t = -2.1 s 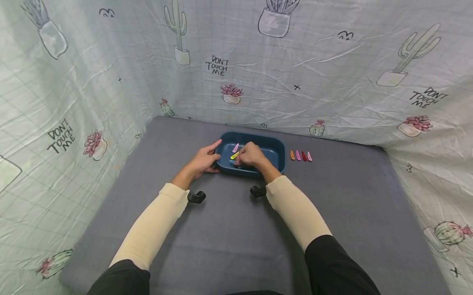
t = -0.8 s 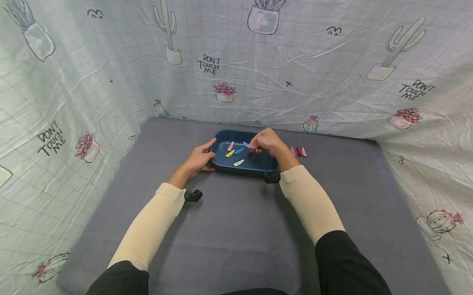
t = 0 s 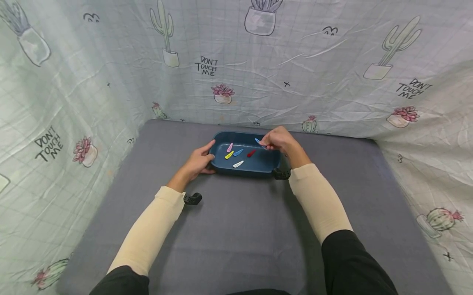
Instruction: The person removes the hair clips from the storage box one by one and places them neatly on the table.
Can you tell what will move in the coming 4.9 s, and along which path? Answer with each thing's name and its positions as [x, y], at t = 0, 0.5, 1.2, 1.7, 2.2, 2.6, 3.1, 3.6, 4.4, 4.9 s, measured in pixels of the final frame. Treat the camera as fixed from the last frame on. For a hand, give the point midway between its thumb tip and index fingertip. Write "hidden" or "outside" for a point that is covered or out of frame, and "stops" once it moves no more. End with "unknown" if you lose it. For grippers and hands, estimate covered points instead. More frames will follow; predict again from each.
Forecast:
blue hair clip: [258, 141] [268, 140] [278, 139] [283, 138] [288, 139] [291, 139] [294, 140] [299, 142] [302, 143] [304, 145]
right hand: [260, 143] [269, 142] [279, 141] [282, 140] [288, 141] [290, 142] [293, 142] [297, 144] [302, 145] [304, 147]

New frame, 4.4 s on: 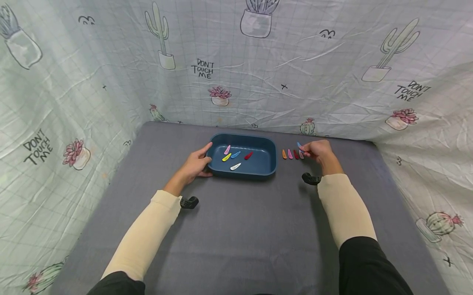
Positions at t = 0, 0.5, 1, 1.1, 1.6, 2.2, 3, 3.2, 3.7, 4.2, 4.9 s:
blue hair clip: [299, 146] [302, 147] [304, 149] [304, 150] [307, 151] [306, 152] [305, 153] [306, 153] hidden hidden [306, 154]
right hand: [300, 148] [302, 149] [304, 152] [305, 152] [307, 154] [308, 155] [307, 155] [307, 155] [302, 152] [288, 153] [264, 156]

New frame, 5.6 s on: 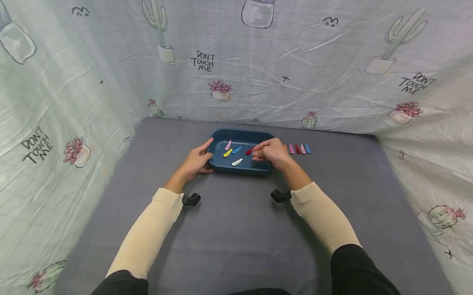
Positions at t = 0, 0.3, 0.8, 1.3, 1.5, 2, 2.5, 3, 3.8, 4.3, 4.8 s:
red hair clip: [250, 152] [249, 151] [248, 151] [246, 150] [245, 150] [245, 151] [246, 145] [254, 142] [264, 144] [269, 143] [278, 143]
right hand: [251, 153] [249, 152] [248, 152] [249, 153] [249, 153] [251, 153] [247, 147] [255, 144] [265, 147] [270, 146] [278, 145]

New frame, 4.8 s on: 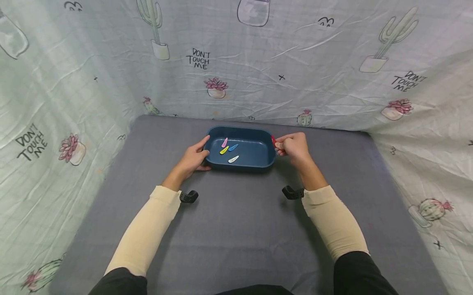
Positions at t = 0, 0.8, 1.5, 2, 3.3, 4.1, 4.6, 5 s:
red hair clip: [274, 140] [284, 138] [294, 138] [299, 138] [294, 145] [289, 150] [287, 151] [284, 152]
right hand: [274, 142] [286, 140] [295, 141] [300, 141] [294, 149] [290, 154] [287, 155] [285, 155]

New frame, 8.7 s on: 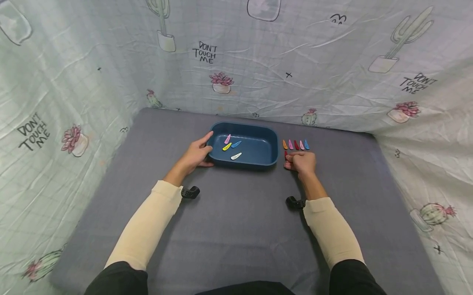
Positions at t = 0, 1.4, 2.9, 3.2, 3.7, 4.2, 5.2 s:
right hand: [287, 156] [277, 140] [240, 144] [239, 144] [238, 145] [232, 141] [229, 139]

